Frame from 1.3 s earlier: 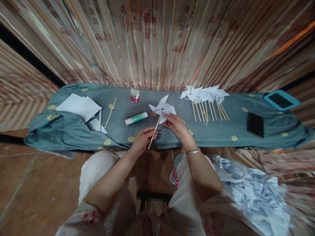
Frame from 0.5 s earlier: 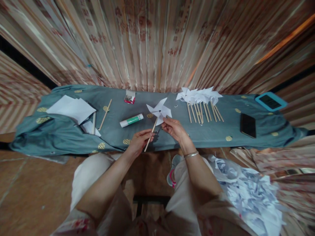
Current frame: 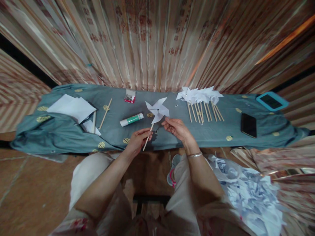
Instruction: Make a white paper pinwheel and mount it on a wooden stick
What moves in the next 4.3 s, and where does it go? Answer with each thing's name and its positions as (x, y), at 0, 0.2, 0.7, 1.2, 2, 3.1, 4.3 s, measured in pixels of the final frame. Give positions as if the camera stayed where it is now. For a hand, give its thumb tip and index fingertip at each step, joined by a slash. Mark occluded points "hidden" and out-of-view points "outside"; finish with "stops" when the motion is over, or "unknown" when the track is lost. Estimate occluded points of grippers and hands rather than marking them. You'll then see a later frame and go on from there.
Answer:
right hand: (165, 118)/(163, 124) (176, 112)/(177, 116) (169, 114)/(170, 119) (166, 116)/(168, 120) (162, 118)/(164, 122) (177, 109)/(174, 115) (167, 115)/(168, 119)

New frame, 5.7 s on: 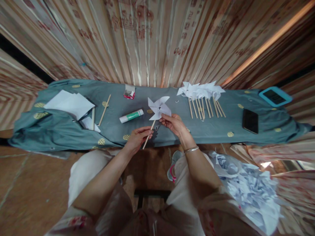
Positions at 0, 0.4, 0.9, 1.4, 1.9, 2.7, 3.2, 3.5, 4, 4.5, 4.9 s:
white paper pinwheel on a wooden stick: (159, 109) (160, 109) (160, 110) (161, 111) (161, 110) (162, 108) (161, 108) (159, 109) (154, 108) (153, 106) (151, 105)
right hand: (159, 114)/(161, 117) (158, 115)/(160, 118) (173, 107)/(171, 112) (167, 111)/(167, 115) (164, 113)/(166, 116) (165, 111)/(166, 116) (166, 111)/(168, 117) (163, 112)/(167, 117) (155, 112)/(161, 116) (154, 110)/(157, 115) (164, 107)/(166, 114)

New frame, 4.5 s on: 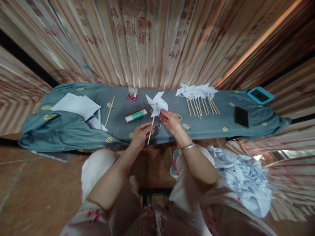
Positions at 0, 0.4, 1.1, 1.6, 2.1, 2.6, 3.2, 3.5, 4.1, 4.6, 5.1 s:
white paper pinwheel on a wooden stick: (157, 105) (155, 104) (161, 107) (159, 106) (158, 105) (158, 105) (157, 102) (156, 98) (161, 95) (176, 65) (180, 88)
left hand: (157, 126)/(153, 124) (155, 126)/(152, 124) (158, 128)/(155, 126) (157, 127)/(154, 125) (157, 127)/(154, 125) (158, 126)/(154, 124) (157, 123)/(154, 121) (159, 119)/(155, 117) (159, 116)/(157, 117) (157, 119)/(156, 119) (162, 121)/(161, 121)
right hand: (158, 108)/(161, 113) (167, 105)/(168, 112) (166, 105)/(169, 108) (163, 107)/(167, 110) (160, 109)/(164, 111) (157, 109)/(160, 114) (155, 116)/(160, 123) (152, 128)/(156, 130) (154, 124)/(156, 128) (171, 103)/(172, 107) (184, 107)/(187, 107)

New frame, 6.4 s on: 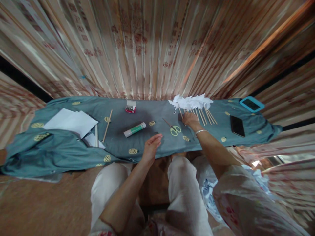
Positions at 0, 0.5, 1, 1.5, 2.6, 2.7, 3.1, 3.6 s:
black smartphone with a tan back: (237, 126) (237, 126) (237, 126) (239, 125) (238, 132) (237, 132) (205, 140) (149, 139)
left hand: (163, 137)/(161, 135) (164, 137)/(162, 135) (163, 140)/(164, 137) (159, 141)/(160, 138) (159, 141)/(159, 138) (158, 141)/(159, 138) (165, 142)/(165, 137) (145, 134)/(151, 130)
right hand: (183, 118)/(185, 117) (184, 122)/(189, 121) (196, 133)/(196, 135) (226, 131)/(238, 126) unknown

